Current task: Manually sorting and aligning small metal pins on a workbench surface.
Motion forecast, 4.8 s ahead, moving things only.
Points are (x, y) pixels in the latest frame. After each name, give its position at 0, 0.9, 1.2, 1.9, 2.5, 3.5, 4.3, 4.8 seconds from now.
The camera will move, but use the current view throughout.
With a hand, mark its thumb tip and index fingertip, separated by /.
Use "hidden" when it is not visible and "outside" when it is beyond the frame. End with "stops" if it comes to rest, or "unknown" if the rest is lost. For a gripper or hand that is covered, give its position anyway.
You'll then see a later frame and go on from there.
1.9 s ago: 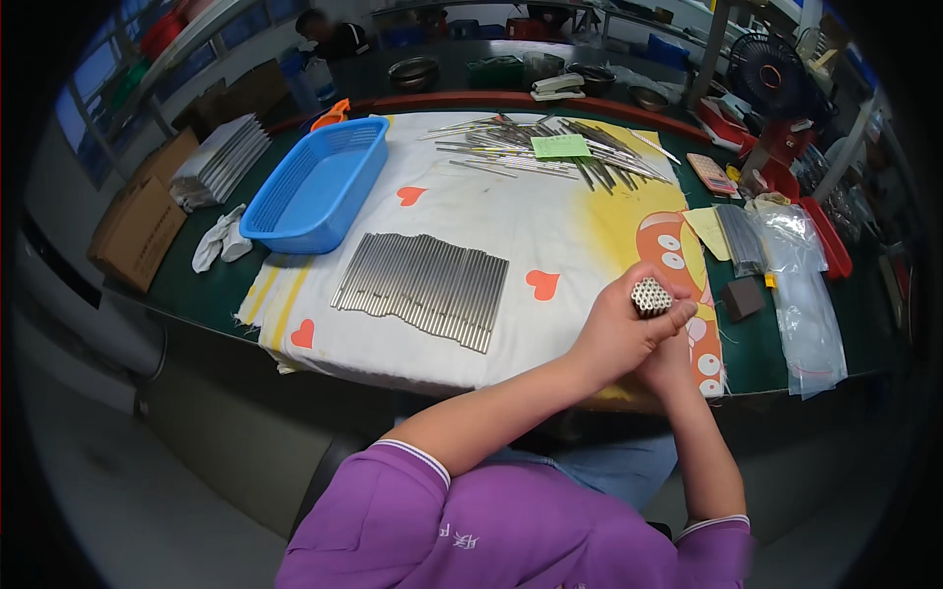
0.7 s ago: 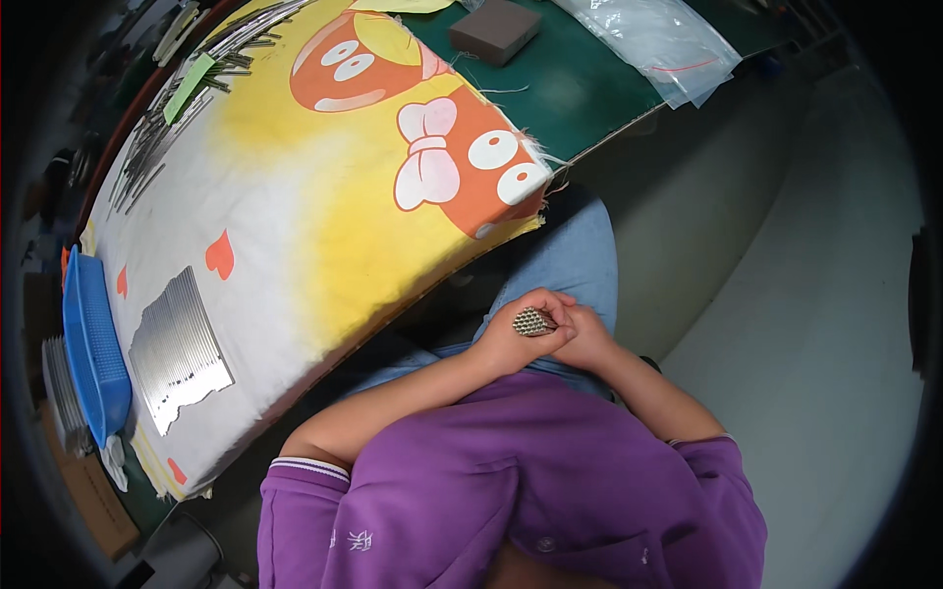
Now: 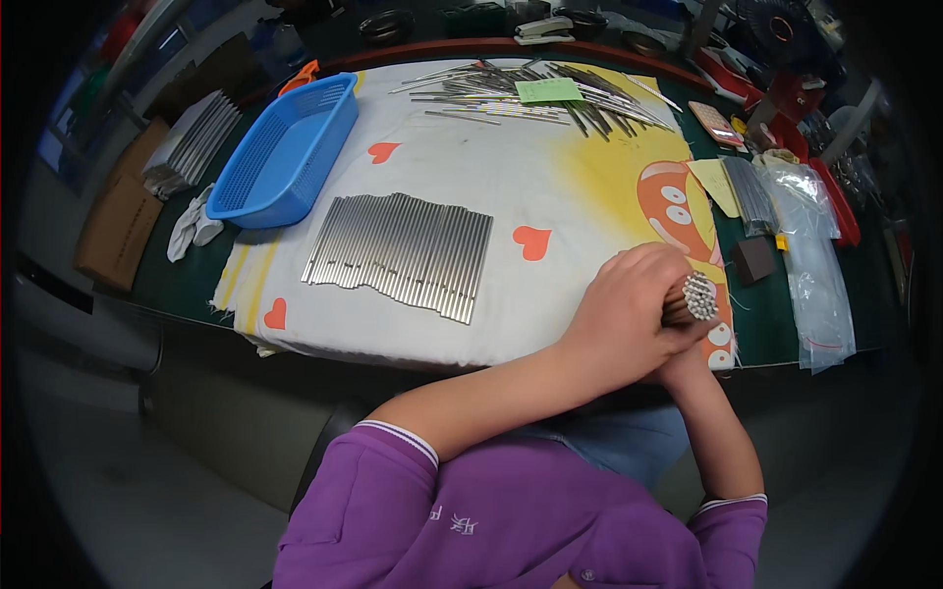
bundle of metal pins: (690, 300) (636, 264) (553, 247) (539, 282) (549, 271) (525, 283) stops
pair of metal pins: hidden hidden hidden hidden hidden hidden (425, 238) (387, 243)
left hand: (703, 330)/(684, 295) (635, 296)/(610, 247) (560, 296)/(524, 223) (565, 329)/(529, 272) (587, 336)/(542, 262) (404, 316)/(346, 238) (366, 300)/(336, 250) (370, 300)/(332, 245)
right hand: (610, 333)/(613, 303) (642, 181)/(638, 184) (540, 198)/(525, 211) (533, 262)/(505, 223) (462, 209)/(445, 180) (432, 205)/(437, 200) (409, 187)/(416, 190) (395, 193)/(403, 190)

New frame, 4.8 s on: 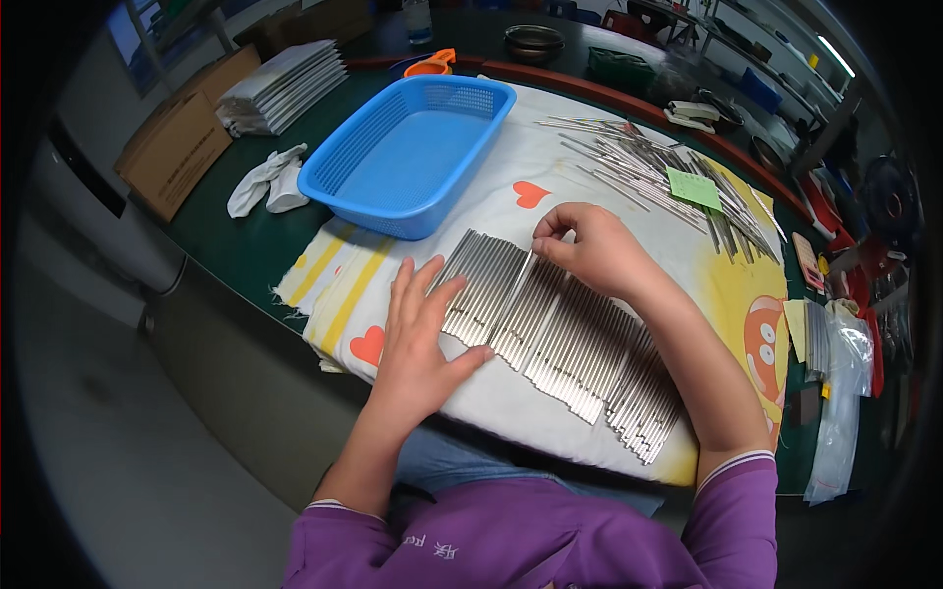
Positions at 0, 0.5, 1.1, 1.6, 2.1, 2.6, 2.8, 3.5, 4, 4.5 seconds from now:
bundle of metal pins: (645, 395) (645, 395) (645, 395) (645, 395) (645, 395) (645, 395) (645, 395) (649, 376) (650, 388) (655, 398)
pair of metal pins: (514, 294) (683, 202) (714, 243) (711, 257) (775, 220) (755, 207) (751, 206) hidden hidden hidden
left hand: (481, 351)/(461, 281) (481, 337)/(445, 273) (480, 338)/(468, 276) (477, 333)/(474, 281) (465, 333)/(462, 305) (465, 343)/(462, 329) (463, 343)/(462, 328) (476, 327)/(465, 287) (590, 423)/(608, 354) (612, 466)/(640, 393)
right hand: (542, 247)/(546, 244) (705, 137)/(682, 110) (726, 215)/(711, 226) (721, 244)/(714, 240) (795, 228)/(794, 222) (769, 226)/(768, 223) (765, 223)/(768, 219) (603, 452)/(584, 379) (640, 468)/(624, 402) (673, 493)/(662, 436)

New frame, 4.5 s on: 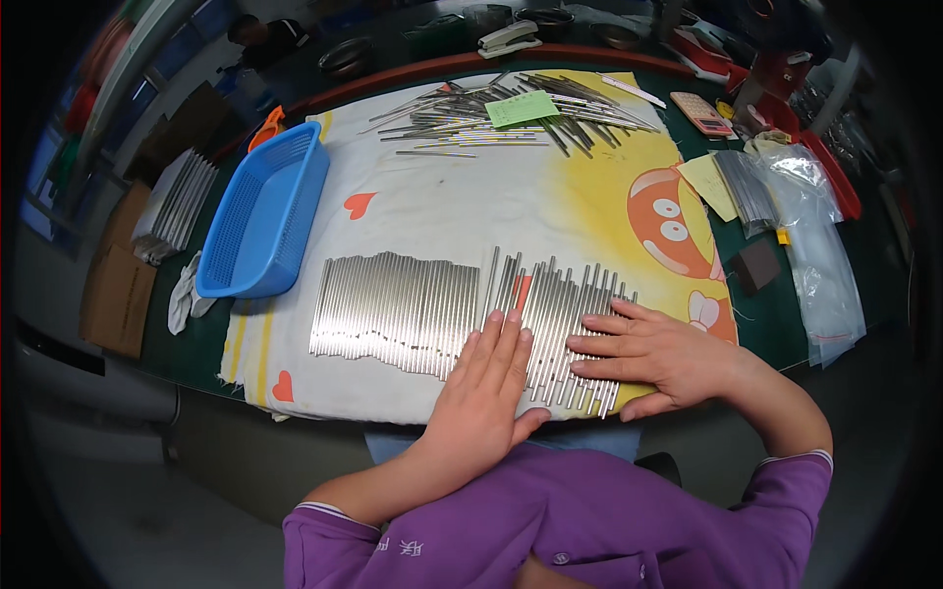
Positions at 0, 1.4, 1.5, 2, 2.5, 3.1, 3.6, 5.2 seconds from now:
bundle of metal pins: (557, 333) (542, 317) (541, 315) (554, 320) (557, 319) (548, 314) (551, 314) (556, 314)
left hand: (542, 416)/(529, 336) (625, 394)/(636, 318) (622, 396)/(634, 316) (596, 407)/(598, 323) (632, 437)/(674, 378) (603, 412)/(633, 349) (608, 416)/(640, 367) (582, 384)/(584, 346)
right hand: (622, 423)/(577, 370) (572, 203)/(514, 217) (571, 202)/(512, 220) (596, 222)/(510, 244) (632, 139)/(555, 170) (602, 158)/(535, 198) (597, 157)/(531, 195) (588, 253)/(585, 250)

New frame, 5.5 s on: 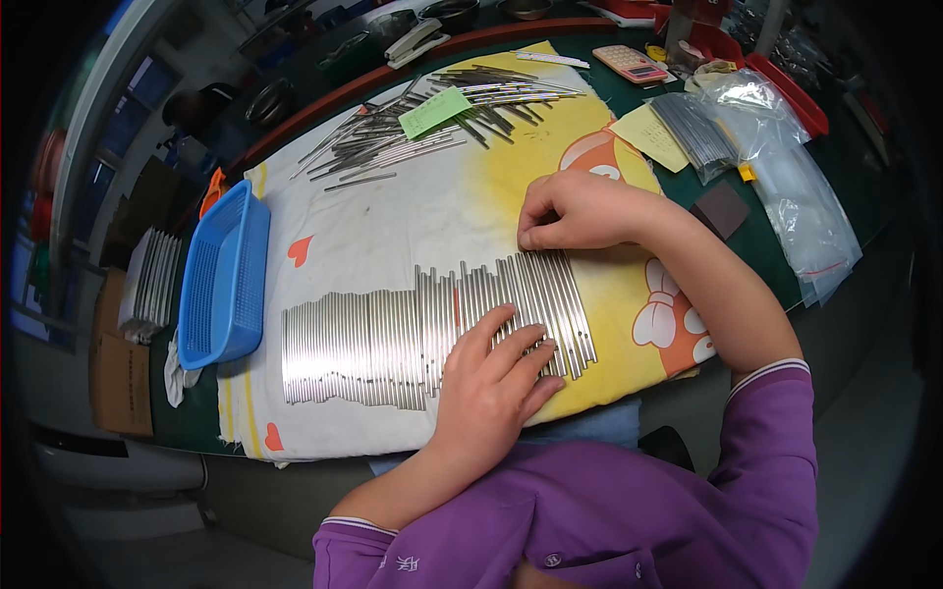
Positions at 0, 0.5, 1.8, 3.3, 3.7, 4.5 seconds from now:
bundle of metal pins: (504, 317) (504, 317) (493, 315) (482, 329) (482, 329) (485, 341)
single metal pin: (533, 302) (533, 303) (538, 157) (547, 58) hidden hidden
left hand: (549, 383)/(546, 349) (552, 381)/(551, 348) (569, 408)/(576, 328) (437, 424)/(433, 401) (451, 410)/(434, 380) (461, 407)/(427, 350)
right hand: (530, 244)/(529, 237) (528, 245)/(527, 242) (581, 153)/(571, 139) (568, 69)/(574, 56) (463, 70)/(450, 77) (453, 340)/(405, 313)

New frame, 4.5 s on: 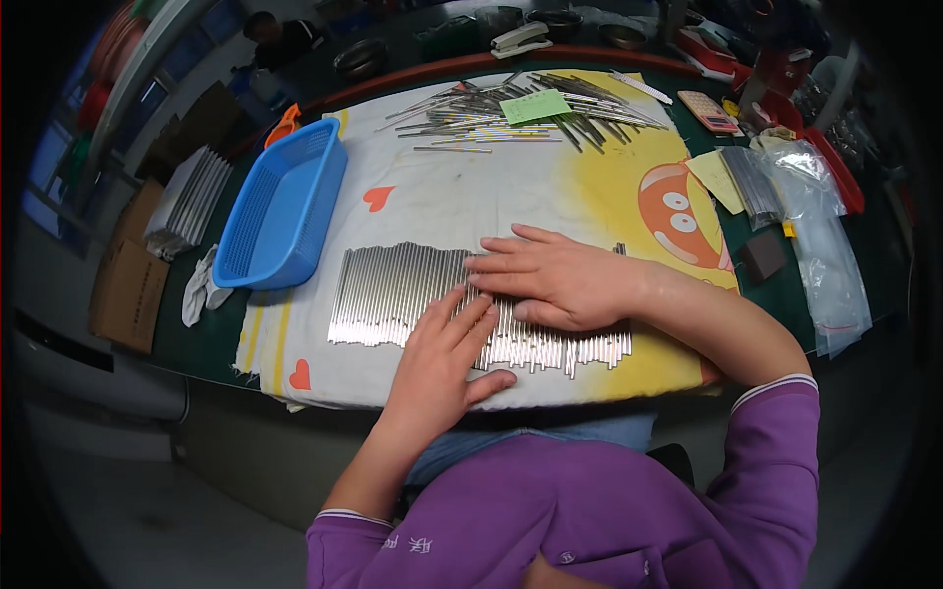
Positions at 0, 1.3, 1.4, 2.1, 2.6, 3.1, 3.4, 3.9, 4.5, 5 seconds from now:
bundle of metal pins: (557, 317) (572, 319) (572, 319) (572, 319) (572, 319) (574, 308) stops
single metal pin: hidden (525, 308) (525, 308) (525, 308) (532, 308) (608, 186) (640, 176) (639, 147) (656, 83) (640, 87)
left hand: (509, 379)/(492, 318) (515, 371)/(514, 344) (512, 373)/(515, 343) (510, 371)/(513, 347) (515, 372)/(505, 340) (542, 386)/(550, 356) (521, 378)/(522, 350) (607, 404)/(633, 344) (610, 415)/(640, 360) (609, 422)/(640, 364)
right hand: (520, 312)/(478, 278) (559, 262)/(540, 246) (558, 262)/(540, 246) (553, 262)/(538, 250) (553, 248)/(547, 244) (649, 141)/(638, 132) (661, 134)/(654, 122) (685, 117)/(674, 122) (681, 92)/(680, 89) (665, 104)/(669, 100)

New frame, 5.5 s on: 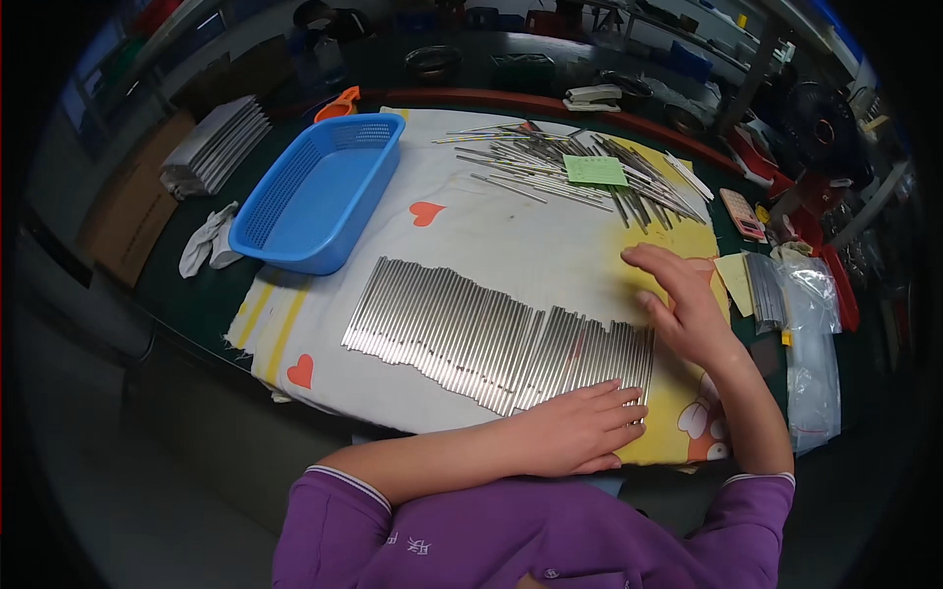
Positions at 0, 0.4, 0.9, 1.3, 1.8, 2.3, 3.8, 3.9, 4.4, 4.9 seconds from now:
bundle of metal pins: (588, 368) (576, 369) (585, 368) (583, 362) (587, 374) (587, 374) (587, 374) (614, 380) (549, 363) (528, 356)
wide row of metal pins: (441, 330) (441, 330) (441, 330) (441, 330) (424, 327) (393, 313) stops
left hand: (616, 462)/(639, 424) (372, 306)/(356, 280) (253, 246)/(257, 224) (337, 316)/(348, 282) (283, 317)/(276, 287) (272, 316)/(270, 289) (262, 314)/(262, 287) (260, 312)/(261, 286) (259, 310)/(260, 284) (251, 311)/(248, 284)
right hand: (644, 298)/(631, 258) (604, 426)/(584, 356) (581, 379)/(567, 304) (562, 369)/(534, 301) (386, 343)/(358, 290) (389, 267)/(357, 216) (628, 383)/(617, 307) (640, 414)/(635, 342) (516, 413)/(490, 335) (524, 380)/(492, 329)

